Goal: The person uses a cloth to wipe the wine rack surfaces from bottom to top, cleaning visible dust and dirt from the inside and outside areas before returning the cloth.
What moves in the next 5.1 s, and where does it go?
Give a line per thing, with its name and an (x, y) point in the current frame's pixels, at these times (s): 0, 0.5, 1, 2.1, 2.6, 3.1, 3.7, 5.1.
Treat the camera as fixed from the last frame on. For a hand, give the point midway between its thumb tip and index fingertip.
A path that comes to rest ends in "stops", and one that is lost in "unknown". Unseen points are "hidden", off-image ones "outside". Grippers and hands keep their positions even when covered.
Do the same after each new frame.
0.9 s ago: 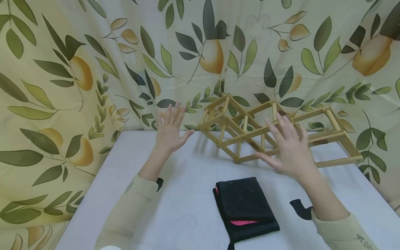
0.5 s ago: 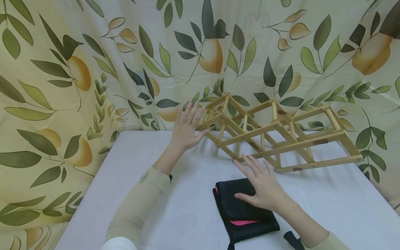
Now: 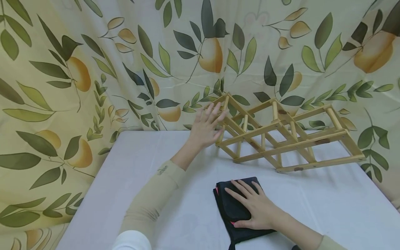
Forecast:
wooden folding wine rack: (272, 135) (272, 135) (271, 135) (251, 137) (235, 138) (228, 139) stops
black and pink folded cloth: (244, 208) (243, 207) (246, 202) (264, 197) (285, 174) (291, 158) (282, 150) (272, 147)
left hand: (232, 120) (235, 121) (237, 121) (211, 128) (196, 129) (187, 131) (201, 138) (201, 139)
right hand: (236, 204) (236, 207) (239, 206) (257, 202) (279, 183) (285, 167) (272, 157) (263, 151)

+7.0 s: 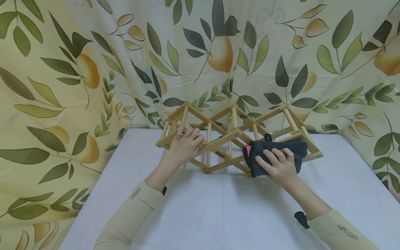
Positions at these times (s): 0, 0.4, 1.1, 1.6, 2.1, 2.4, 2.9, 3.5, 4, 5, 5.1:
black and pink folded cloth: hidden (297, 149) (288, 180) (278, 176) (275, 176) (274, 176) (269, 176) (270, 176) (277, 173) (278, 177) (279, 177)

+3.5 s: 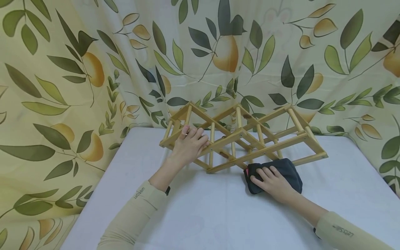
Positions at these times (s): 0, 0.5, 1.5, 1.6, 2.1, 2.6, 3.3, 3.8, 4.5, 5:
black and pink folded cloth: (274, 177) (282, 175) (283, 179) (283, 178) (291, 154) (282, 118) (275, 114) (268, 117) stops
right hand: (265, 179) (272, 176) (272, 180) (272, 179) (275, 159) (264, 121) (261, 119) (254, 120) (252, 117) (253, 116)

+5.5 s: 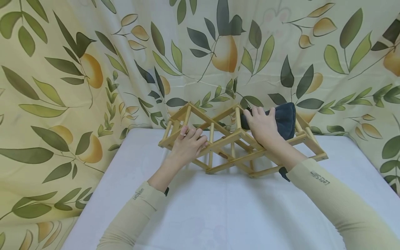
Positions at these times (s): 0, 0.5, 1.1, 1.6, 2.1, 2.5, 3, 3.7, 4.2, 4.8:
black and pink folded cloth: (271, 120) (269, 118) (269, 118) (271, 120) (279, 111) (284, 116) (285, 148) (249, 171) (238, 164) (236, 164)
right hand: (256, 119) (253, 116) (253, 117) (255, 119) (263, 110) (266, 112) (268, 144) (240, 168) (228, 162) (227, 159)

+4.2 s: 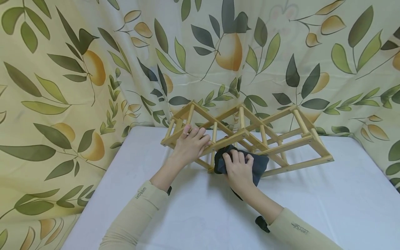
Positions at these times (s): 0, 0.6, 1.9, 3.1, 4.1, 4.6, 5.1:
wooden folding wine rack: (242, 140) (242, 140) (243, 140) (243, 140) (242, 141) (234, 137) (224, 135)
black and pink folded cloth: (241, 165) (239, 164) (235, 167) (240, 171) (249, 175) (279, 183) (287, 184)
right hand: (231, 162) (230, 159) (225, 167) (229, 169) (237, 174) (265, 176) (273, 176)

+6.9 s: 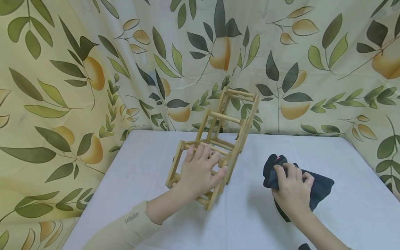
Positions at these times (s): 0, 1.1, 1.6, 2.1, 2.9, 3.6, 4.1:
wooden folding wine rack: (217, 144) (221, 146) (236, 148) (240, 147) stops
black and pink folded cloth: (297, 184) (311, 182) (324, 176) (336, 175) (339, 172) (338, 171) (345, 169)
left hand: (227, 163) (219, 157) (245, 161) (250, 161) (260, 162) (224, 135) (224, 139)
right hand: (284, 175) (296, 172) (306, 168) (315, 167) (319, 164) (318, 163) (324, 160)

